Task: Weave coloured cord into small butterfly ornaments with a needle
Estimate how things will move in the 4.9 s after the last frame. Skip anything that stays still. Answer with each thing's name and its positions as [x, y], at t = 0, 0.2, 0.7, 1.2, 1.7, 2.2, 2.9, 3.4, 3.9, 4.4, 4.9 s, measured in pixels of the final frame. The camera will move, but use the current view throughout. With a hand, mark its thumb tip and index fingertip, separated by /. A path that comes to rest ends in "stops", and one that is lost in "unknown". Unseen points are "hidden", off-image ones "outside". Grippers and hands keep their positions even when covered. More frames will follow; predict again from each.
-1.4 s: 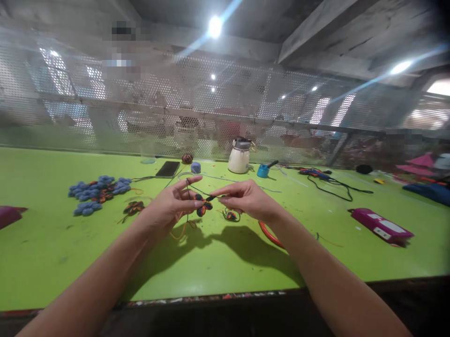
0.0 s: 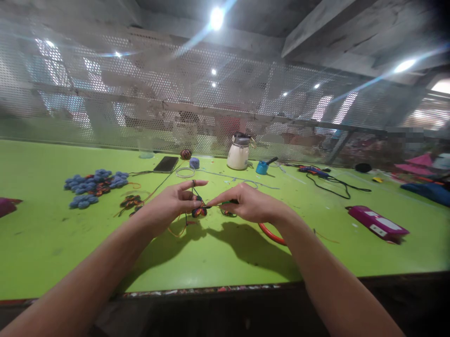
dark and orange woven cord ornament with trailing cord: [199, 209] [198, 208] [200, 203] [201, 189] [191, 189] [195, 191] [197, 197] [198, 197] [196, 201] stops
green-handled crochet hook: [224, 203] [223, 203] [219, 200] [215, 192] [222, 193] [216, 189] [215, 192] [218, 194] [216, 199] [215, 204] [214, 203]
left hand: [206, 203]/[207, 183] [206, 202]/[207, 183] [206, 201]/[207, 181] [203, 187]/[195, 164] [193, 184]/[194, 165] [198, 189]/[186, 192] [201, 192]/[197, 172] [209, 191]/[200, 167] [205, 199]/[193, 163] [204, 204]/[192, 161] [203, 201]/[191, 159]
right hand: [223, 208]/[205, 206] [223, 207]/[205, 205] [219, 204]/[203, 200] [207, 191]/[201, 186] [214, 195]/[198, 188] [211, 194]/[201, 182] [210, 195]/[202, 189] [211, 197]/[201, 188] [208, 199]/[200, 192] [208, 204]/[199, 198] [206, 202]/[198, 195]

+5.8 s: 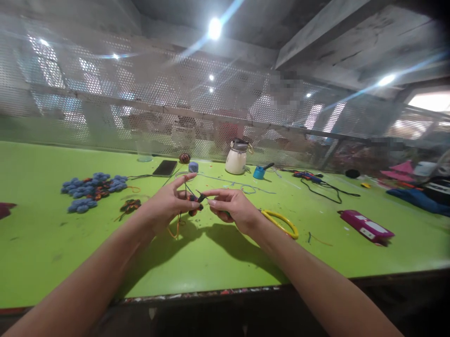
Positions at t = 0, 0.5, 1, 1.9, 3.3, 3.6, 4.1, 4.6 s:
green-handled crochet hook: [217, 206] [216, 207] [216, 207] [215, 206] [223, 192] stops
left hand: [204, 205]/[197, 176] [203, 207]/[197, 174] [202, 205]/[202, 184] [205, 208]/[199, 180] [206, 195]/[198, 170] stops
right hand: [207, 203]/[200, 195] [208, 205]/[199, 198] [208, 205]/[200, 196] [207, 206]/[199, 199] [216, 195]/[212, 188] [217, 195]/[213, 192] stops

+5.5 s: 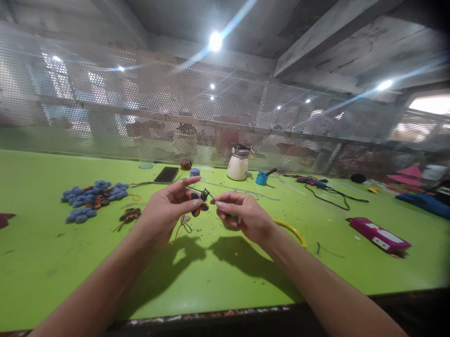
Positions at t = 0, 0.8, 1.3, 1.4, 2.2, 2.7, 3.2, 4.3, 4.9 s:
dark and orange woven cord ornament with trailing cord: [200, 203] [202, 204] [202, 204] [202, 204] [203, 206] [202, 205] [197, 206] [202, 210] [200, 216]
left hand: [206, 201]/[200, 178] [206, 202]/[201, 185] [207, 201]/[204, 184] [208, 200]/[204, 183] [210, 204]/[213, 186] [205, 203]/[208, 188] [204, 203]/[207, 188] [209, 208]/[211, 191] [209, 212]/[213, 204]
right hand: [216, 206]/[213, 203] [216, 205]/[208, 192] [215, 204]/[208, 192] [215, 205]/[208, 193] [212, 204]/[207, 191] [215, 203]/[209, 189] [217, 209]/[206, 201] [220, 209]/[207, 199] [223, 217]/[208, 213]

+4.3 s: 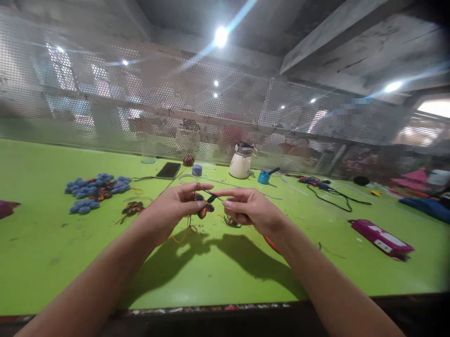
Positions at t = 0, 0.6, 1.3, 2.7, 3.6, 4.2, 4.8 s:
left hand: [212, 203]/[214, 187] [212, 208]/[216, 200] [211, 211]/[213, 186] [215, 212]/[213, 186] [216, 209]/[213, 187] [215, 209]/[211, 185] [212, 203]/[208, 180]
right hand: [223, 205]/[210, 195] [225, 214]/[210, 209] [219, 210]/[207, 200] [219, 209]/[206, 198] [217, 206]/[216, 206] [219, 201]/[214, 202] [216, 204]/[214, 204]

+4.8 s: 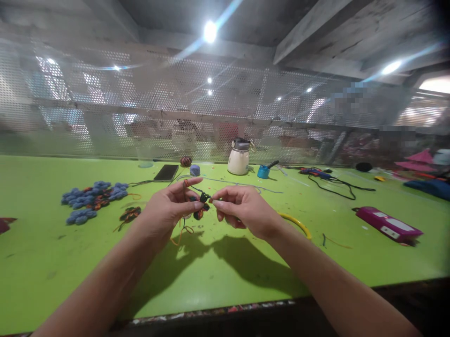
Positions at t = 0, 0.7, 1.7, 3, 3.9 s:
dark and orange woven cord ornament with trailing cord: [200, 207] [199, 199] [204, 205] [200, 204] [196, 199]
green-handled crochet hook: [219, 202] [221, 198] [225, 194] [223, 196] [223, 197]
left hand: [207, 203]/[203, 180] [207, 202]/[207, 184] [211, 202]/[199, 177] [204, 201]/[197, 176] [202, 195]/[189, 169]
right hand: [212, 204]/[211, 204] [216, 202]/[211, 202] [218, 197]/[210, 196] stops

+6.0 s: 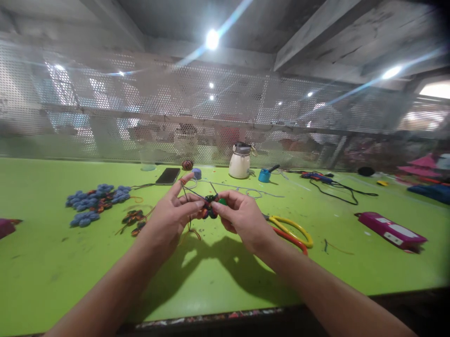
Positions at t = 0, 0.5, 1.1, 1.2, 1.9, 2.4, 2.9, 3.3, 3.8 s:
green-handled crochet hook: [221, 200] [224, 202] [225, 200] [225, 200] [222, 204] [220, 204] [218, 206] [219, 210] [220, 207]
left hand: [209, 203]/[194, 175] [182, 183]/[180, 193] [183, 191]/[181, 183] [176, 187]/[164, 216] [185, 181]/[195, 176] [186, 182]/[190, 194] [212, 206]/[200, 175] [210, 210]/[202, 176] [208, 204]/[203, 184]
right hand: [209, 204]/[212, 204] [213, 206]/[221, 208] [215, 205]/[222, 207] [216, 204]/[222, 206] [211, 207]/[218, 211] [209, 207]/[217, 211] [208, 208]/[212, 205] [212, 210]/[206, 203] [213, 203]/[210, 196]

